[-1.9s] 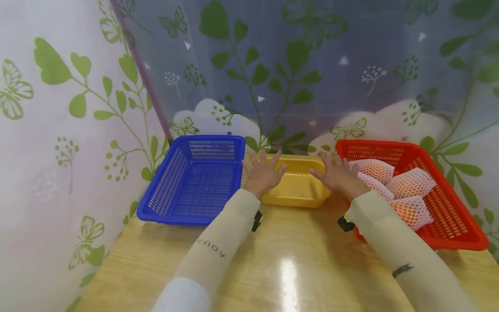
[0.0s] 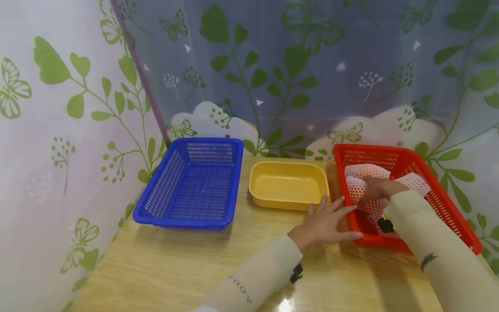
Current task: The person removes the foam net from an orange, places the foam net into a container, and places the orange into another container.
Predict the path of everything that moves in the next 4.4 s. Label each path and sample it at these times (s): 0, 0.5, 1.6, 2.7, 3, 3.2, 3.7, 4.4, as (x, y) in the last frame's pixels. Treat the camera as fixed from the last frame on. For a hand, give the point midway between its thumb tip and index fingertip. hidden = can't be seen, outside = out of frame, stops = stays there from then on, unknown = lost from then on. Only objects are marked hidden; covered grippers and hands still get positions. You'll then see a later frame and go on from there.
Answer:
orange: (364, 194) hidden (365, 189) (300, 203) (291, 218) (289, 222) (288, 227) (287, 229)
white foam net: (364, 192) hidden (366, 187) (300, 202) (291, 217) (289, 221) (288, 225) (287, 226)

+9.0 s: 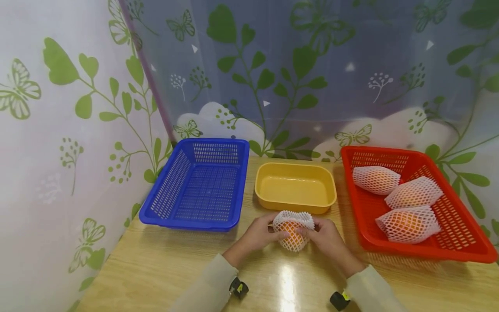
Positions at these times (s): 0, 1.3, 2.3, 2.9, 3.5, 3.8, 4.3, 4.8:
white foam net: (293, 230) (292, 227) (295, 228) (295, 226) (295, 222) stops

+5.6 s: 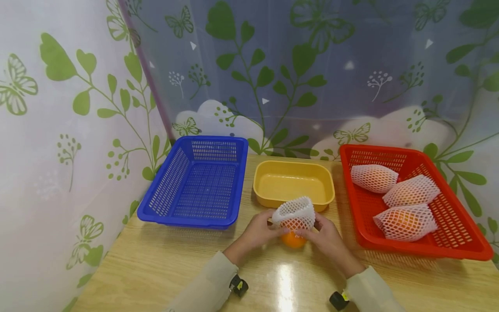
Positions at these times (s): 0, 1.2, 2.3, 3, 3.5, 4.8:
orange: (294, 233) (294, 232) (293, 232) (292, 231) (292, 232) (273, 214)
white foam net: (295, 215) (296, 214) (306, 178) (303, 178) (298, 187) (301, 187)
left hand: (286, 219) (293, 222) (291, 224) (290, 224) (290, 223) (268, 205)
right hand: (295, 217) (295, 216) (304, 184) (306, 176) (311, 174) (282, 183)

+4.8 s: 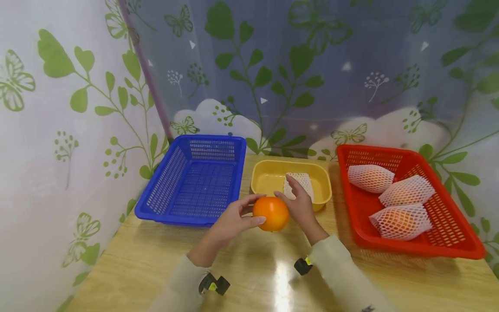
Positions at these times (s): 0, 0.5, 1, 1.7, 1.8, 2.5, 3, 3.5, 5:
orange: (271, 213) (227, 179) (192, 166) (183, 141) (185, 139) (198, 151) (194, 162) (193, 168) (191, 167)
left hand: (265, 204) (224, 173) (190, 155) (188, 131) (191, 130) (204, 146) (200, 157) (200, 164) (216, 147)
right hand: (280, 182) (249, 188) (232, 197) (231, 202) (231, 202) unknown

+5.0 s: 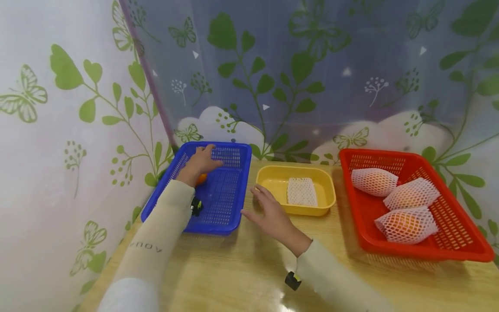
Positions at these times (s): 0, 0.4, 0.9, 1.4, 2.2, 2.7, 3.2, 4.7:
orange wrapped in white foam net: (407, 224) (407, 224) (407, 224) (407, 224) (407, 224) (409, 225) (410, 225) (355, 211)
left hand: (220, 154) (238, 156) (273, 164) (308, 188) (359, 219) (360, 222) (360, 223) (338, 197)
right hand: (248, 197) (273, 194) (306, 195) (342, 201) (380, 217) unknown

